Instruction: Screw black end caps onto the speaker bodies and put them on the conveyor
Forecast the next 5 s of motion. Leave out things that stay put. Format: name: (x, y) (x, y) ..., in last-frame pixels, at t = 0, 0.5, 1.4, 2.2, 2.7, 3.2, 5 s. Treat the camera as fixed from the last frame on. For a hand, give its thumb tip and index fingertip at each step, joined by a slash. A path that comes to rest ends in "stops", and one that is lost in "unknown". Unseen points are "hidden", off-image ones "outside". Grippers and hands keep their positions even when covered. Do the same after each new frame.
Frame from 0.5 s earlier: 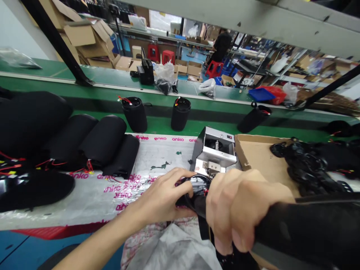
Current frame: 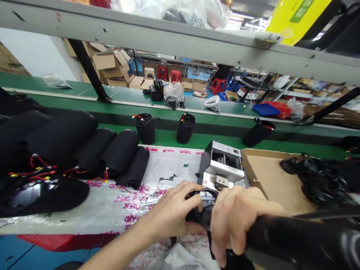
black electric screwdriver: (281, 236) (303, 224) (330, 208) (335, 216) hidden (294, 202) (304, 187)
black cylindrical speaker: (202, 205) (174, 152) (145, 124) stops
black cylindrical speaker: (186, 128) (186, 128) (181, 126) (194, 206) (203, 208) (203, 207) (194, 204)
left hand: (200, 221)/(201, 211) (174, 155)/(166, 148) (187, 131)/(171, 115) (179, 223)/(190, 186) (190, 193)/(199, 187) (190, 192)/(199, 187) (197, 186)/(205, 195)

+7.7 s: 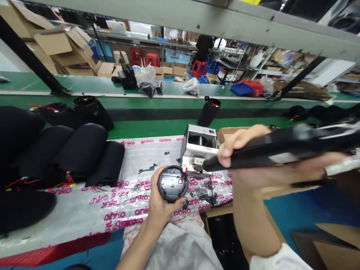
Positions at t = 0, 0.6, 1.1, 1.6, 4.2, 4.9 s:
black electric screwdriver: (273, 150) (268, 149) hidden hidden (187, 182) (262, 160)
black cylindrical speaker: (173, 184) (174, 184) (173, 184) (175, 184) hidden (142, 117)
left hand: (185, 195)/(162, 168) (185, 198)/(163, 169) (186, 197)/(163, 168) (187, 197)/(164, 169) (184, 193)/(168, 168) (150, 115)/(132, 106)
right hand: outside/(233, 148) (342, 146)/(235, 148) unknown

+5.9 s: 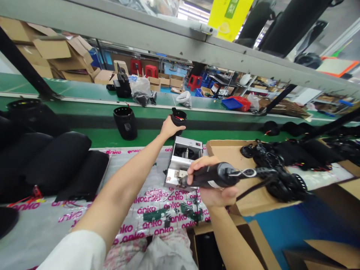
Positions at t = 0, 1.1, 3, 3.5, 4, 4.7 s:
black electric screwdriver: (213, 176) (228, 198) hidden hidden (165, 167) (217, 170)
black cylindrical speaker: (178, 122) (147, 208) (158, 202) (158, 201) (157, 204) (135, 197)
left hand: (183, 124)/(175, 117) (152, 237)/(147, 183) (158, 201)/(164, 183) (158, 201)/(165, 183) (161, 203)/(163, 186) (135, 187)/(153, 180)

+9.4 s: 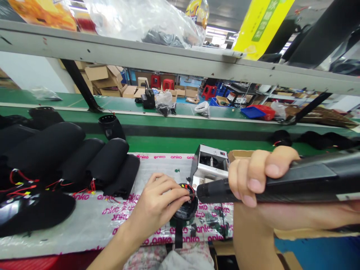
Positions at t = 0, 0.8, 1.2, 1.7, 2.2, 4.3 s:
black electric screwdriver: (292, 182) (253, 180) (233, 176) (214, 165) (197, 159) hidden
left hand: (186, 195)/(189, 195) (177, 204)/(176, 184) (176, 204)/(176, 183) (186, 213)/(176, 185) (194, 220)/(176, 184) (195, 221)/(176, 185)

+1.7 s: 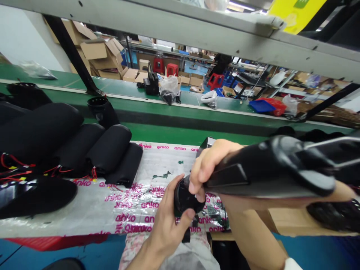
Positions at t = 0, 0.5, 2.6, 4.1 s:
black electric screwdriver: (262, 169) (238, 159) hidden (329, 238)
left hand: (193, 208)/(182, 177) (199, 213)/(182, 177) (200, 215)/(181, 177) (184, 215)/(181, 204)

